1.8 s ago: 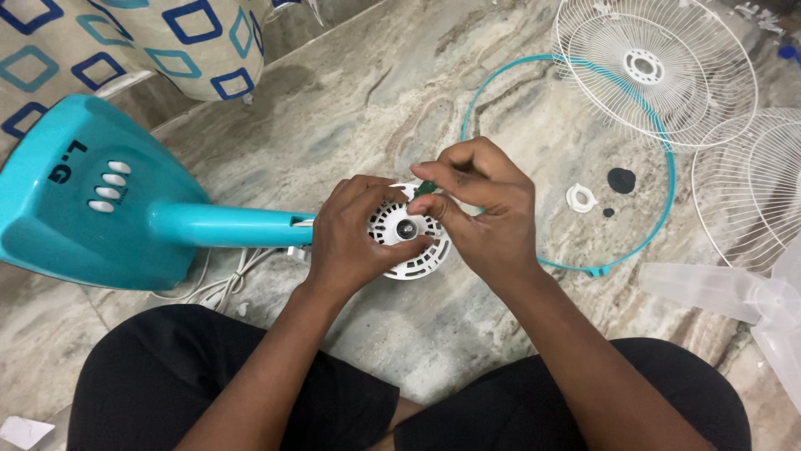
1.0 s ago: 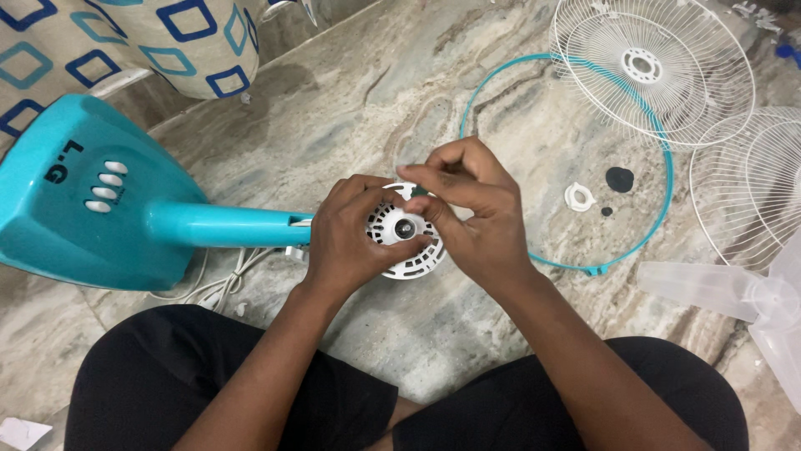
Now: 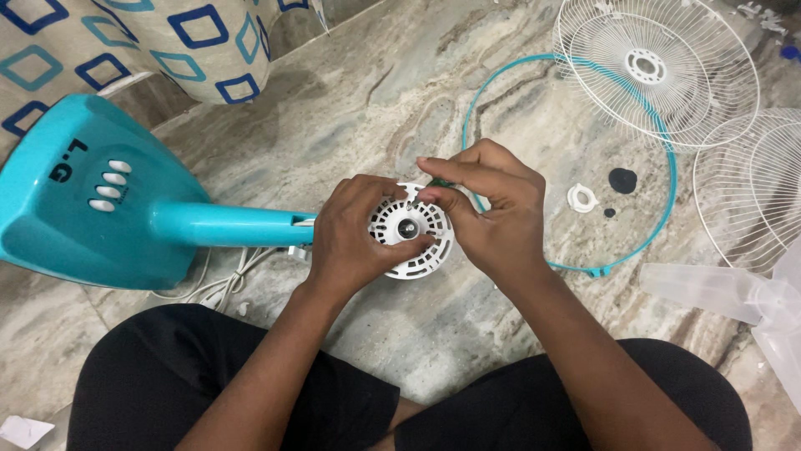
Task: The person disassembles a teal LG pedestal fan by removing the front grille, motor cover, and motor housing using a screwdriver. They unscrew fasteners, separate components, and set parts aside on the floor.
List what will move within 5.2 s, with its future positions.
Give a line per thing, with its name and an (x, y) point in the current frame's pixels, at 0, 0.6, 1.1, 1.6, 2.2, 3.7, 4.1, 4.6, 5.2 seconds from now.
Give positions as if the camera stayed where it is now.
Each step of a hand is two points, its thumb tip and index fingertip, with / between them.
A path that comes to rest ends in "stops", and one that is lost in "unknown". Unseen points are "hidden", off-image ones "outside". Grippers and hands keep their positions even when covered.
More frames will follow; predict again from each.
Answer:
green screwdriver: (437, 183) (448, 175) (442, 179) (436, 183) (431, 185) hidden (420, 188) stops
right hand: (424, 192)/(422, 156) (429, 180)/(444, 153) (421, 188)/(442, 161) (413, 195)/(435, 170) (409, 197)/(430, 170) (412, 194)/(405, 173) (418, 176)/(406, 148) (416, 188)/(422, 159) (400, 200)/(409, 172)

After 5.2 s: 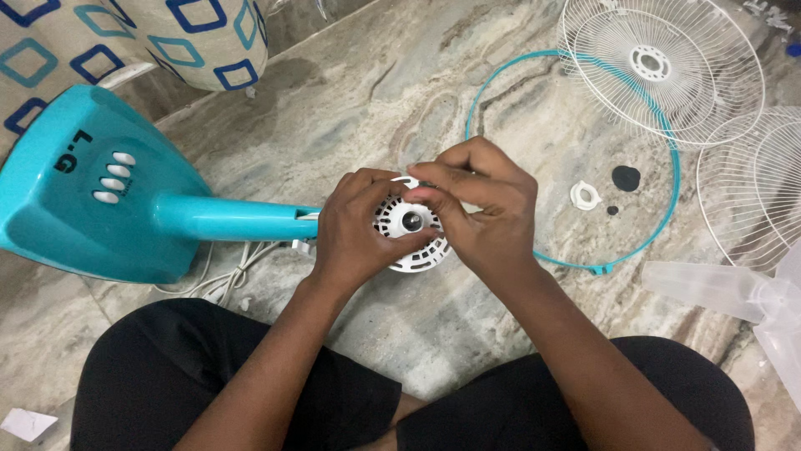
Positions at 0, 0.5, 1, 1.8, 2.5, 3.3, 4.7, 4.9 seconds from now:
right hand: (403, 195)/(413, 167) (437, 176)/(418, 154) (442, 182)/(412, 148) (449, 181)/(414, 160) (445, 187)/(407, 164) (441, 168)/(426, 147) (425, 187)/(424, 152) (436, 169)/(422, 136)

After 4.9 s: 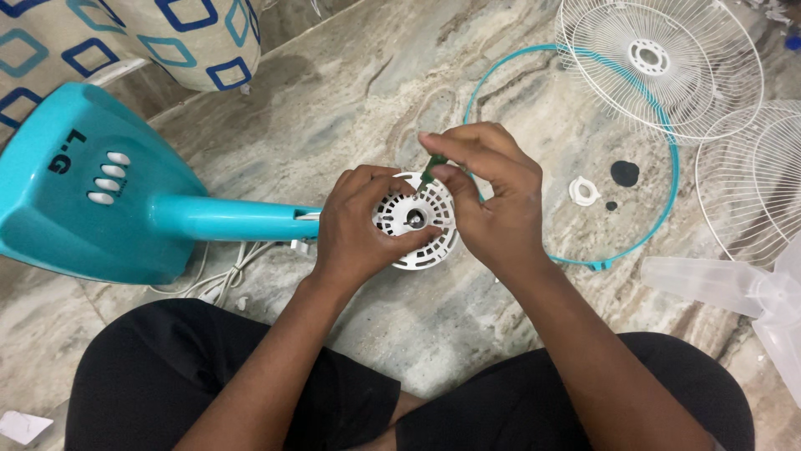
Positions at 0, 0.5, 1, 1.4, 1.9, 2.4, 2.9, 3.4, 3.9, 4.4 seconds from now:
green screwdriver: (432, 169) (435, 169) (437, 168) (439, 166) (439, 168) (471, 138) (438, 192) (419, 190) (433, 172) (433, 174)
left hand: (436, 237)/(407, 196) (437, 236)/(407, 196) (436, 237)/(407, 198) (436, 238)/(407, 197) (438, 237)/(408, 197) (437, 238)/(408, 188) (435, 239)/(406, 171) (430, 236)/(404, 172) (435, 239)/(410, 190) (412, 205)/(416, 185)
right hand: (435, 165)/(420, 131) (437, 159)/(424, 128) (443, 161)/(436, 125) (427, 165)/(428, 132) (440, 164)/(450, 96) (455, 143)/(451, 98) (422, 207)/(421, 195) (419, 198)/(427, 191) (430, 185)/(430, 176) (432, 187)/(426, 183)

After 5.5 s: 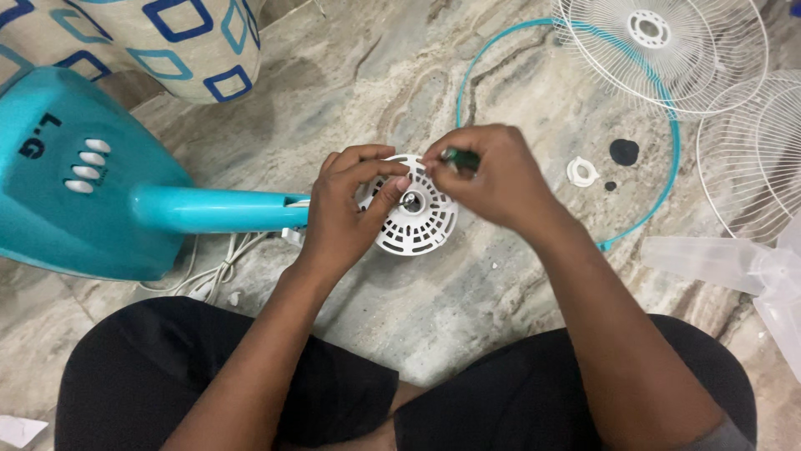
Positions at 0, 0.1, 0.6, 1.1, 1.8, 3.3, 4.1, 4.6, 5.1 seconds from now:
green screwdriver: (461, 159) (493, 142) (531, 163) (523, 164) (512, 145) (457, 209) stops
small metal screw: (422, 169) (448, 159) (512, 177) hidden hidden hidden hidden hidden hidden
left hand: (407, 183)/(404, 169) (406, 184)/(401, 170) (409, 184)/(404, 166) (407, 184)/(402, 166) (363, 195)/(391, 147) (390, 263)/(390, 134) (389, 238)/(386, 160) (384, 229)/(385, 166) (384, 232)/(366, 127)
right hand: (440, 177)/(434, 170) (462, 156)/(455, 147) (518, 176)/(520, 171) (511, 175)/(510, 170) (470, 167)/(476, 126) (422, 270)/(443, 160) (420, 272)/(441, 151) stops

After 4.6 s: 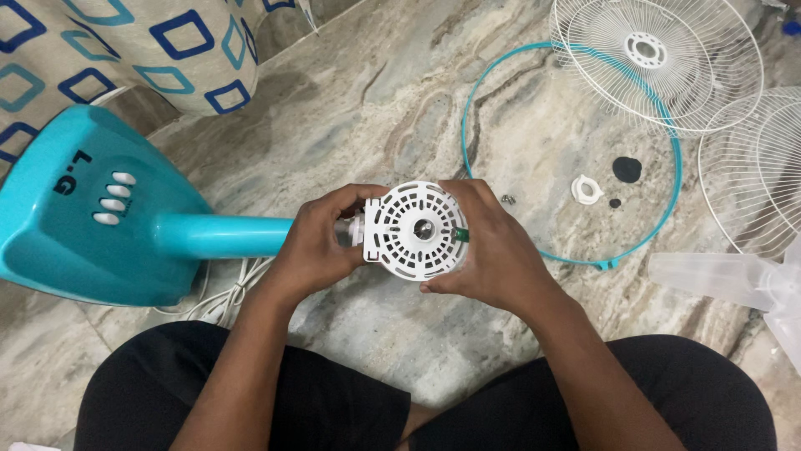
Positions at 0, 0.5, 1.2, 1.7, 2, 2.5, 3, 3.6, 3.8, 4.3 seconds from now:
green screwdriver: (461, 234) (461, 232) (493, 216) (489, 223) stops
left hand: (389, 255)/(389, 193) (389, 259)/(370, 156) (391, 266)/(389, 191) (391, 264)/(389, 189) (407, 294)/(390, 188) (420, 277)/(394, 187) (422, 277)/(393, 190) (449, 268)/(372, 184) (454, 259)/(373, 207) (450, 257)/(376, 205)
right hand: (427, 298)/(438, 184) (427, 293)/(442, 181) (433, 245)/(463, 200) (440, 241)/(467, 228) (444, 236)/(469, 225) (439, 234)/(466, 226) (444, 234)/(470, 226) (440, 236)/(456, 241) (437, 238)/(453, 244) (438, 237)/(459, 243)

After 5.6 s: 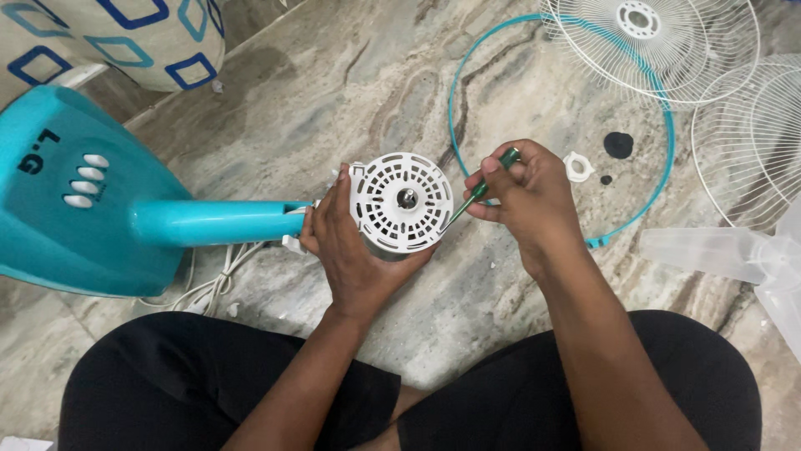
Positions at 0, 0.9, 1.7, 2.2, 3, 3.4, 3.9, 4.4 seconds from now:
green screwdriver: (481, 188) (483, 195) (480, 201) (508, 169) (474, 174) (464, 182) (480, 172) (490, 163)
white slotted motor cover: (404, 203) (402, 207) (403, 209) (407, 205) (407, 204) (403, 204) (416, 201) (421, 188)
left hand: (434, 244)/(344, 176) (435, 248)/(345, 180) (435, 247)/(347, 180) (433, 247)/(347, 174) (440, 254)/(341, 170) (434, 253)/(337, 172) (441, 257)/(344, 173) (443, 263)/(347, 170)
right hand: (483, 160)/(486, 161) (449, 189)/(505, 200) (472, 182)/(474, 188) (482, 151)/(485, 171) (446, 185)/(446, 189) (441, 178)/(458, 177) (454, 171)/(456, 184) (460, 157)/(455, 165)

